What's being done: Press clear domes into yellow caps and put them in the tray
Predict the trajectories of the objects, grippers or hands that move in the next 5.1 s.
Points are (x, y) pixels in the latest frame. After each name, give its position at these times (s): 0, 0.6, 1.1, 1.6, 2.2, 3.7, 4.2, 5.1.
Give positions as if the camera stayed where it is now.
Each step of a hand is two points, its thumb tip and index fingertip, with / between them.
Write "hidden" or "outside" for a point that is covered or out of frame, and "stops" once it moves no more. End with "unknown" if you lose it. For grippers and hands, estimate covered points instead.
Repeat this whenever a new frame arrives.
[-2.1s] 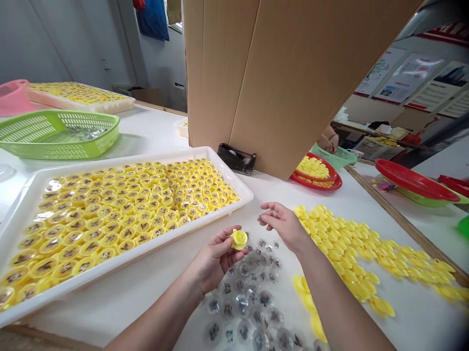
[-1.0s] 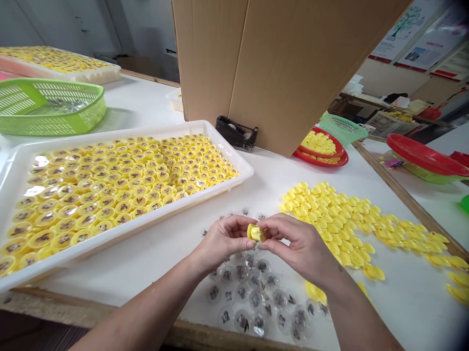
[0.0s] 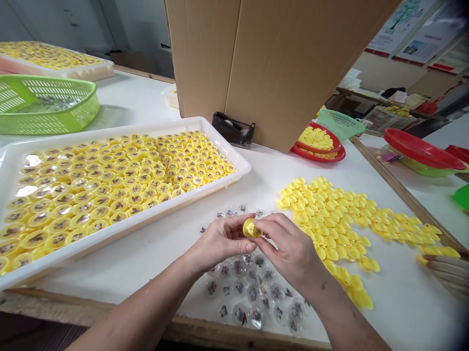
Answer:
yellow plastic cap: (249, 228) (249, 232) (247, 228) (230, 200) hidden hidden hidden hidden
clear printed dome: (256, 231) (253, 234) (247, 234) (228, 206) hidden hidden hidden hidden
yellow plastic cap: hidden hidden hidden hidden hidden (239, 215) (250, 228) (252, 230)
clear printed dome: hidden hidden hidden hidden hidden (257, 216) (254, 227) (257, 231)
left hand: (256, 249)/(259, 217) (250, 223)/(258, 225) (256, 238)/(250, 227) (232, 206)/(229, 196) (177, 183)/(183, 180) (238, 214)/(241, 208) (252, 225)/(253, 219) (256, 232)/(257, 221)
right hand: (263, 235)/(251, 228) (261, 238)/(248, 230) (253, 234)/(251, 224) (269, 230)/(265, 211) (311, 218)/(306, 214) (260, 219)/(261, 215) (263, 233)/(254, 222) (261, 235)/(254, 227)

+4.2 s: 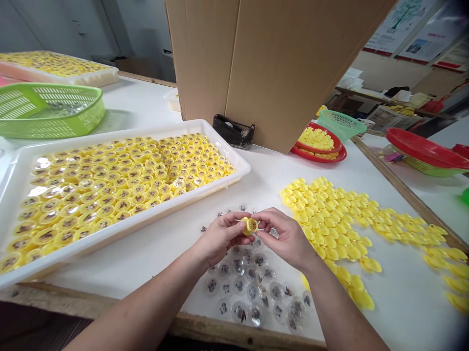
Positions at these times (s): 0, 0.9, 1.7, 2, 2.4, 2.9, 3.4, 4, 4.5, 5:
yellow plastic cap: (248, 226) (250, 228) (251, 229) (251, 233) (251, 231) (247, 228) (251, 227) (233, 197) hidden hidden
clear printed dome: (253, 225) (255, 229) (257, 230) (257, 233) (256, 233) (252, 231) (251, 233) (231, 203) hidden hidden
left hand: (250, 223)/(252, 218) (254, 231)/(255, 220) (254, 230)/(255, 220) (256, 230)/(256, 223) (255, 231)/(256, 223) (253, 228)/(255, 220) (257, 234)/(255, 224) (234, 200)/(230, 188) (172, 175)/(179, 174) (182, 183)/(183, 183)
right hand: (261, 232)/(252, 220) (259, 233)/(252, 225) (261, 236)/(253, 224) (260, 237)/(253, 227) (260, 237)/(256, 226) (256, 233)/(250, 226) (253, 236)/(253, 229) (267, 233)/(264, 216) (271, 226)/(269, 214) (309, 210)/(305, 206)

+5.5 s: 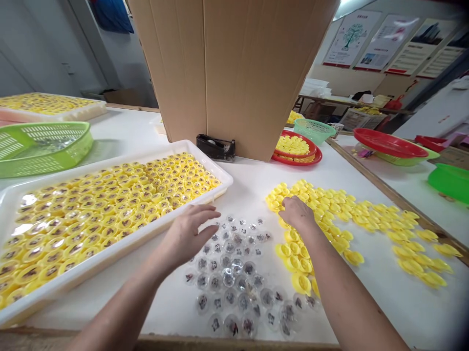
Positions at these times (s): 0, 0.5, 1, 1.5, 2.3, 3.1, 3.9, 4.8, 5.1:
yellow plastic cap: hidden hidden (223, 237) (219, 229) (224, 239) (227, 243) (226, 240) (227, 242) (227, 245)
left hand: (216, 226)/(222, 218) (217, 231)/(220, 229) (221, 230)/(228, 230) (214, 225)/(222, 220) (220, 231)/(229, 233) (225, 237)/(233, 235) (223, 235)/(230, 231) (224, 236)/(231, 235) (226, 241)/(231, 240)
right hand: (283, 211)/(283, 207) (283, 216)/(279, 217) (233, 234)/(233, 237) (258, 223)/(259, 222) (233, 240)/(221, 233) (232, 247)/(227, 240) (231, 247)/(229, 233) (233, 247)/(226, 235) (233, 248)/(225, 239)

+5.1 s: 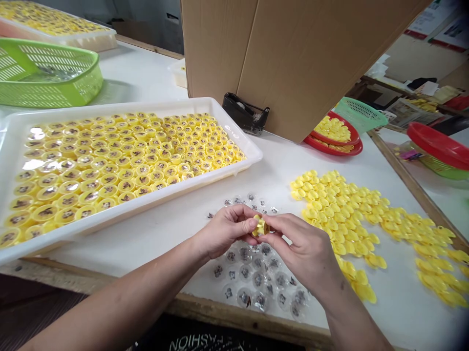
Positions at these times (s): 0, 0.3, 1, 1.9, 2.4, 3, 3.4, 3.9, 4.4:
yellow plastic cap: hidden hidden hidden hidden hidden (277, 202) (248, 203) (251, 204) (260, 215)
left hand: (261, 223)/(261, 222) (259, 217)/(268, 221) (263, 227)/(255, 224) (177, 148)/(181, 148) (180, 150)/(187, 141) (252, 197)/(255, 203) (244, 198)/(250, 196) (249, 204)/(253, 196) (260, 219)/(263, 204)
right hand: (266, 232)/(258, 221) (263, 226)/(259, 219) (260, 227)/(259, 224) (277, 217)/(274, 203) (296, 207)/(292, 200) (281, 208)/(282, 201) (281, 205)/(274, 203) (278, 215)/(279, 213) (269, 216)/(267, 210)

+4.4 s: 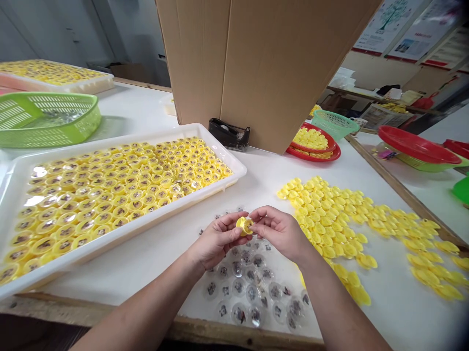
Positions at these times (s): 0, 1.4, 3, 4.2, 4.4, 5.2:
clear printed dome: (248, 225) (254, 233) hidden hidden hidden hidden
yellow plastic cap: hidden hidden hidden (242, 217) (229, 217) (231, 220)
left hand: (243, 230)/(246, 216) (252, 242)/(253, 222) (167, 167)/(175, 166) (238, 210)/(246, 208) (225, 210)/(234, 209) (229, 217)/(232, 212)
right hand: (251, 226)/(250, 221) (256, 236)/(247, 228) (262, 226)/(257, 217) (244, 222)/(245, 214) (253, 208)/(252, 208) (240, 222)/(229, 215)

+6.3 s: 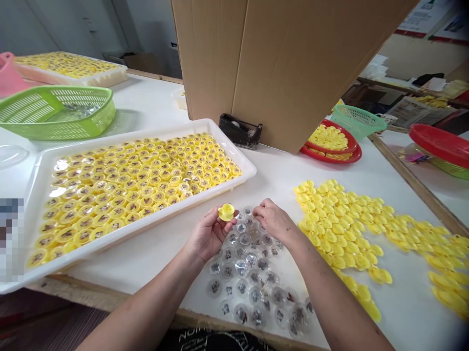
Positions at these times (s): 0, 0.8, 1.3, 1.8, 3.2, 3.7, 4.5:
yellow plastic cap: (226, 213) (236, 223) (242, 227) (245, 233) (247, 232) (249, 233) hidden
clear printed dome: hidden (240, 219) (246, 225) (249, 231) (248, 238) (247, 238) hidden
left hand: (220, 208)/(227, 204) (232, 217)/(239, 213) (237, 220)/(243, 218) (240, 225)/(246, 224) (252, 243)/(251, 228) (253, 234)/(249, 220) (172, 160)/(180, 158)
right hand: (257, 216)/(252, 217) (245, 217)/(238, 215) (242, 236)/(239, 217) (248, 240)/(241, 223) (251, 242)/(250, 232) (255, 242)/(253, 231) (264, 228)/(263, 218)

